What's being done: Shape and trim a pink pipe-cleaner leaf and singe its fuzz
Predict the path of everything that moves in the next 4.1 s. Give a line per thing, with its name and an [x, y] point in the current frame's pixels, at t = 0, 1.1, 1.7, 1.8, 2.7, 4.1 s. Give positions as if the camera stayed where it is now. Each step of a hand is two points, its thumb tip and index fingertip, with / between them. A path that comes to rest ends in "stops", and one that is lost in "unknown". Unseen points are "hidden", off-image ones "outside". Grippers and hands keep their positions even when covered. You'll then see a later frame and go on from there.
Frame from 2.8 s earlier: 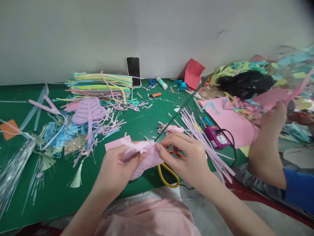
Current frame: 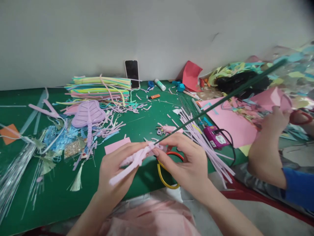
pink pipe-cleaner leaf with green wire stem: [142, 154] [141, 155] [136, 119] [138, 119] [128, 117] [133, 119]
left hand: [143, 154]/[151, 147] [146, 150]/[143, 143] [142, 136]/[147, 132] [141, 139]/[143, 129] [141, 138]/[138, 143] [144, 146]/[141, 151]
right hand: [155, 149]/[157, 150] [154, 150]/[153, 144] [158, 126]/[154, 132] [154, 131]/[153, 132] [158, 150]/[155, 148] [150, 157]/[160, 152]

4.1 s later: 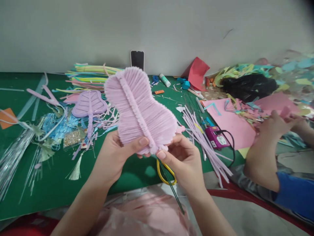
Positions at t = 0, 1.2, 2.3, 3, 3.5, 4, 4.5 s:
pink pipe-cleaner leaf with green wire stem: [139, 111] [144, 116] [142, 112] [142, 111] [157, 109] [143, 97] [148, 102]
left hand: [150, 140]/[146, 145] [153, 139]/[151, 147] [150, 137]/[146, 145] [151, 137]/[147, 145] [141, 141]/[160, 144] [158, 134]/[151, 128] [160, 138]/[156, 132]
right hand: [155, 152]/[165, 148] [170, 150]/[165, 151] [170, 150]/[161, 150] [164, 145]/[159, 147] [166, 134]/[167, 137] [160, 139]/[159, 143] [159, 143]/[159, 145]

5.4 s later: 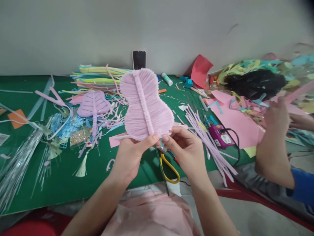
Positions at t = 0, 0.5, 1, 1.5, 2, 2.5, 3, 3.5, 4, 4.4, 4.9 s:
pink pipe-cleaner leaf with green wire stem: [145, 106] [142, 105] [143, 118] [145, 148] [147, 152] [145, 144] [141, 140] [147, 154] [139, 144] [144, 150] [146, 155]
left hand: [160, 133]/[159, 140] [150, 130]/[148, 120] [151, 132]/[154, 132] [155, 140]/[150, 140] [156, 146]/[148, 147] [158, 136]/[151, 138] [153, 130]/[147, 134] [158, 144]/[151, 141] [147, 131]/[142, 126] [153, 140]/[148, 135] [154, 144]/[151, 138]
right hand: [160, 137]/[166, 134] [180, 128]/[171, 123] [163, 133]/[157, 129] [159, 135]/[158, 135] [161, 130]/[162, 140] [160, 128]/[161, 140] [163, 134]/[154, 130] [164, 131]/[161, 126] [166, 154]/[172, 146] [169, 135]/[167, 137] [161, 134]/[160, 137]

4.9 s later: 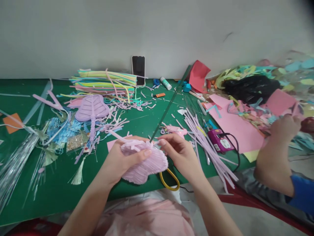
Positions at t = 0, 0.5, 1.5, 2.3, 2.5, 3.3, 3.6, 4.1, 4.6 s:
pink pipe-cleaner leaf with green wire stem: [145, 162] [139, 155] [140, 158] [138, 157] [138, 156] [142, 155] stops
pink hot glue gun: [178, 131] [179, 132] [179, 137] [180, 138] [181, 138] [176, 135] stops
left hand: [154, 151]/[150, 144] [147, 146]/[142, 142] [149, 147]/[144, 143] [147, 145]/[142, 143] [146, 145]/[142, 142] [149, 150]/[145, 144] [149, 149]/[145, 144] [149, 146]/[145, 142] [149, 146]/[146, 143]
right hand: [161, 140]/[159, 142] [176, 136]/[183, 136] [176, 146]/[189, 144] [176, 147]/[190, 145] [176, 146]/[190, 144] [158, 148]/[153, 147] [160, 151]/[155, 149] [163, 154]/[156, 149] [166, 158]/[158, 150]

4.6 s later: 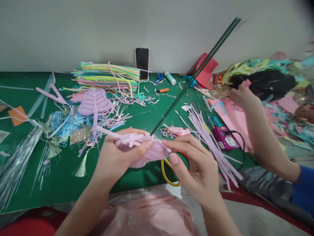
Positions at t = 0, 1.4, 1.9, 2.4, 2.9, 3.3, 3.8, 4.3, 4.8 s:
pink pipe-cleaner leaf with green wire stem: [145, 150] [141, 146] [142, 148] [143, 150] [146, 150] [146, 150] [145, 149] [146, 146] [144, 142]
left hand: [153, 141]/[149, 138] [153, 139]/[149, 136] [152, 135]/[146, 131] [152, 134]/[145, 130] [156, 140]/[150, 135] [156, 144]/[152, 137] [157, 143]/[151, 137] [156, 141]/[153, 136] [153, 145]/[163, 140]
right hand: [170, 154]/[161, 145] [161, 143]/[162, 143] [168, 144]/[159, 138] [168, 143]/[165, 142] [168, 149]/[161, 139] [164, 145]/[164, 140] [164, 145]/[162, 143] [164, 147]/[168, 138] [170, 143]/[173, 127]

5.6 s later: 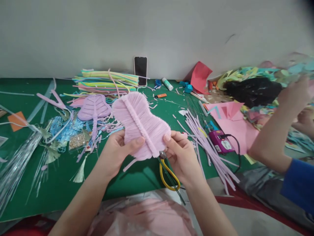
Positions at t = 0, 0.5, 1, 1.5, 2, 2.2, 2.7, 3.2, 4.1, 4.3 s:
pink pipe-cleaner leaf with green wire stem: [141, 127] [141, 126] [142, 124] [142, 125] [127, 125] [128, 128] [133, 131] [132, 135] [145, 141] [149, 146]
left hand: [144, 138]/[144, 134] [147, 137]/[144, 132] [146, 138]/[144, 135] [148, 134]/[144, 136] [141, 125]/[136, 124] [144, 129]/[140, 136] [144, 130]/[138, 133] [149, 134]/[144, 140] [148, 138]/[145, 134] [142, 133]/[154, 148]
right hand: [164, 135]/[166, 134] [158, 151]/[155, 141] [159, 155]/[152, 146] [154, 155]/[153, 153] [172, 144]/[160, 142] [152, 150]/[153, 150] [155, 157]/[158, 155] [162, 154]/[159, 150] [172, 150]/[174, 139] [175, 141]/[171, 142]

